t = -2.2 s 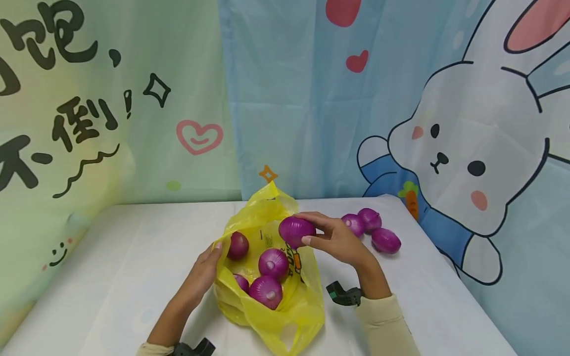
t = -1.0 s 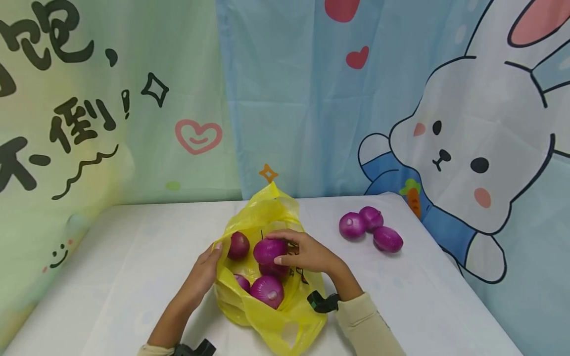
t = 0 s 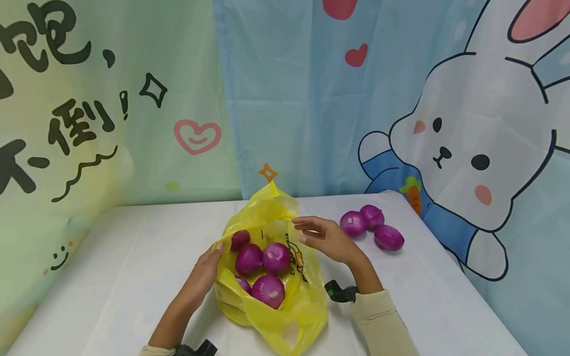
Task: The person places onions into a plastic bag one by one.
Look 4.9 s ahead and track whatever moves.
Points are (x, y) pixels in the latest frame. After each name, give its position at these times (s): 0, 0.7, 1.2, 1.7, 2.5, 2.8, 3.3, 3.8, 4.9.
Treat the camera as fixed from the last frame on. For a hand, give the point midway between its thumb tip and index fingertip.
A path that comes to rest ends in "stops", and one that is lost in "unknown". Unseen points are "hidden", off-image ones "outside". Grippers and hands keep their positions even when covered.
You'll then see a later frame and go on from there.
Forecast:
purple onion: (353, 223) (353, 223) (352, 222) (355, 226) (352, 228) (353, 227) (351, 226) (337, 219) (301, 220)
right hand: (303, 228) (335, 212) (347, 213) (353, 220) (351, 225) (353, 224) (351, 221) (339, 214) (311, 213)

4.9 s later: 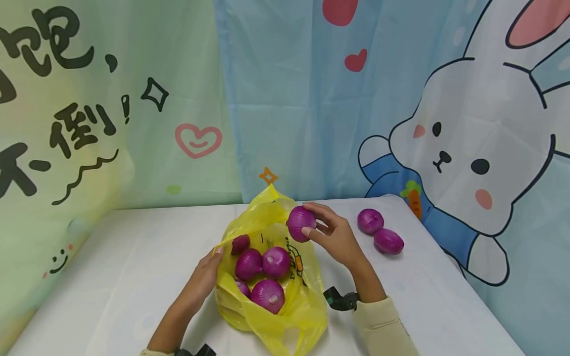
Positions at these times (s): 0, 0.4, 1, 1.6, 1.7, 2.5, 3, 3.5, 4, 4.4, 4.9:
purple onion: (301, 223) (278, 242) (262, 261) stops
right hand: (311, 216) (285, 233) (272, 246) (282, 239) (286, 236) (324, 218) (351, 210) (373, 209) (388, 212) (394, 216) (392, 226)

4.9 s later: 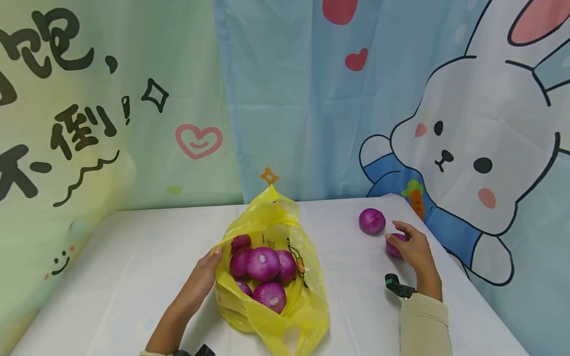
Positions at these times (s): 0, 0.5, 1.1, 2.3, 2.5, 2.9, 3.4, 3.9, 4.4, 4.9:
oval purple onion: (397, 245) (396, 247) (388, 231) (331, 217) (318, 218) (276, 241) (259, 250) (255, 245) (264, 242) (264, 242)
right hand: (394, 226) (392, 230) (391, 214) (329, 202) (317, 204) (276, 229) (257, 241) (264, 238) (278, 234) (304, 225)

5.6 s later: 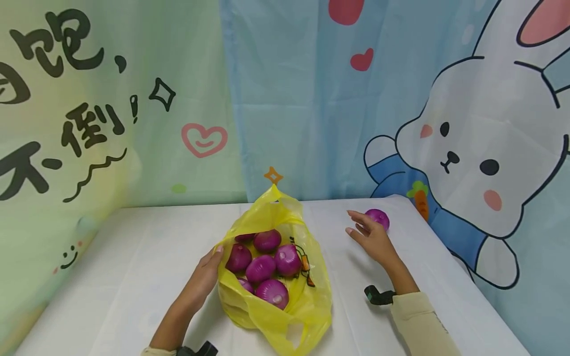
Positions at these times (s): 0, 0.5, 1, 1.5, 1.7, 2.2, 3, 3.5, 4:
purple onion: (378, 220) (378, 220) (376, 222) (377, 221) (377, 221) (357, 213) (309, 213) (285, 237) (269, 247)
right hand: (353, 219) (383, 211) (377, 214) (379, 215) (379, 216) (360, 209) (316, 213) (292, 235) (278, 243)

